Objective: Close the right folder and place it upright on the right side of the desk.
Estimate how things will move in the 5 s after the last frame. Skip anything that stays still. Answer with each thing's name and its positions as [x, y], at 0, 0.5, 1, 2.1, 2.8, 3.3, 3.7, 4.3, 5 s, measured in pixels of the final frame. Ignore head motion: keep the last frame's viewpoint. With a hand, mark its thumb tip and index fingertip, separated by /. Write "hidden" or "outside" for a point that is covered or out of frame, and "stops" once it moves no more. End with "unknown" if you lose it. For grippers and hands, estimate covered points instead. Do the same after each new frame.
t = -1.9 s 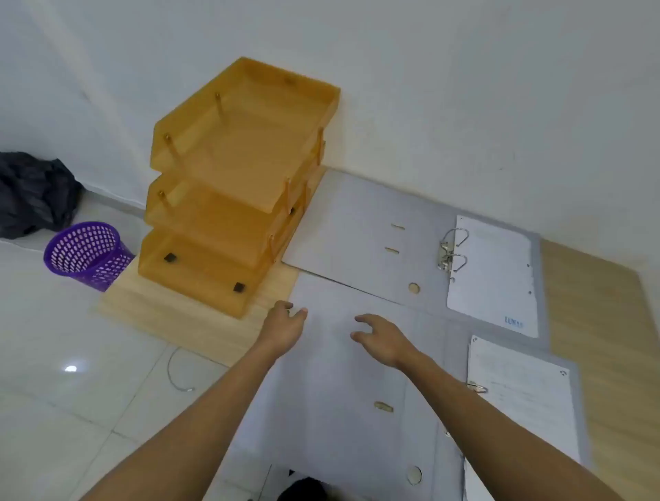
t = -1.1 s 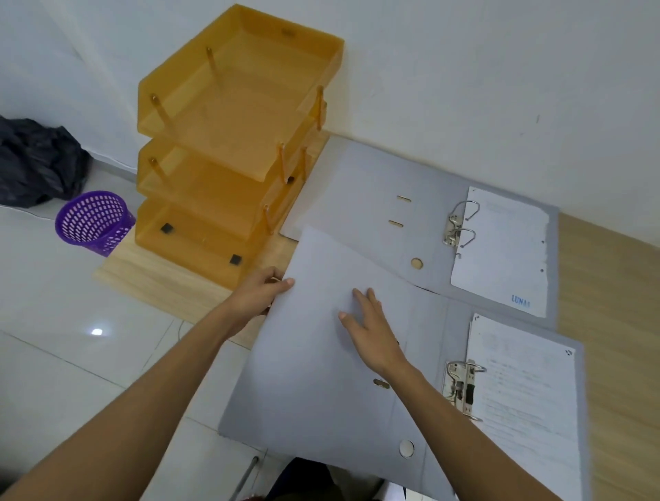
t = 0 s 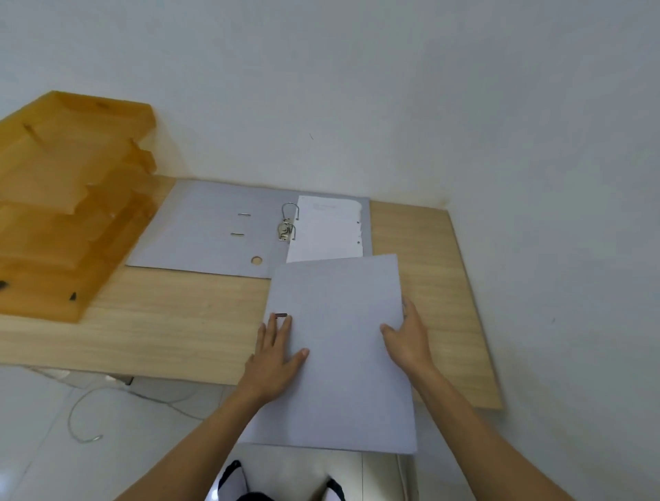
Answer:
grey lever arch folder: [335, 353] [339, 358] [338, 362] [421, 253] [471, 230] [487, 211] [492, 202] [486, 200] [484, 202]
left hand: [306, 347]/[286, 315] [318, 373]/[273, 327] [315, 340]/[289, 346] [433, 267]/[432, 235] [469, 267]/[454, 211] [491, 244]/[474, 197] [495, 232]/[481, 190] [471, 234]/[469, 210] [339, 240]/[343, 233]
right hand: [384, 327]/[399, 296] [348, 361]/[357, 331] [345, 363]/[359, 339] [442, 218]/[446, 211] [474, 260]/[486, 239] [498, 239]/[514, 229] [499, 246]/[517, 225] [495, 254]/[504, 234] [367, 247]/[366, 235]

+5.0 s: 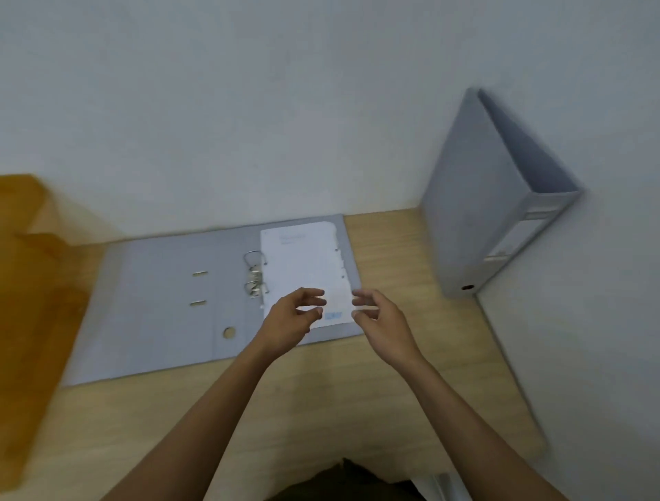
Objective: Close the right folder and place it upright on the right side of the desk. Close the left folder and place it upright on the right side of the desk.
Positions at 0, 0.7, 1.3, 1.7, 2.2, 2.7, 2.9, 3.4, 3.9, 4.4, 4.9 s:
grey lever arch folder: [222, 294] [222, 294] [252, 294] [269, 315] [238, 320] [242, 313] [254, 305] [293, 309] [305, 327] [307, 331] [326, 301]
left hand: [320, 308]/[323, 293] [123, 360]/[132, 349] [111, 370]/[102, 347] [122, 372]/[98, 366] [58, 345]/[67, 335] [114, 269]/[146, 255] [190, 281]/[187, 267] [241, 336]/[219, 330] [266, 352]/[235, 343] [245, 317]/[260, 343] [321, 294]/[328, 291]
right hand: [357, 312]/[352, 293] [181, 347]/[181, 331] [171, 357]/[177, 331] [182, 380]/[195, 359] [85, 356]/[108, 331] [90, 263]/[104, 244] [162, 258]/[178, 238] [314, 284]/[323, 250] [286, 326]/[300, 293] [293, 329]/[307, 312] [319, 271]/[330, 255]

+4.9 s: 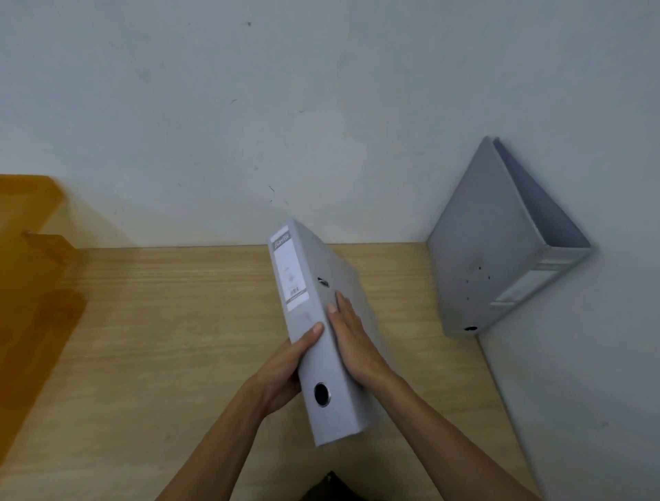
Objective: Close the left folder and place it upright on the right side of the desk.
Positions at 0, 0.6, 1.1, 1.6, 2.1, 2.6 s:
grey lever arch folder: [328, 331] [414, 287] [462, 287] [465, 264] [469, 243] [469, 241]
left hand: [329, 327]/[335, 323] [421, 354]/[402, 287] [466, 367]/[433, 292] [455, 336]/[434, 272] [467, 313]/[435, 256] [461, 312]/[438, 262]
right hand: [330, 303]/[339, 286] [421, 310]/[432, 271] [472, 353]/[480, 323] [479, 322]/[480, 301] [487, 296]/[493, 304] [488, 296]/[491, 304]

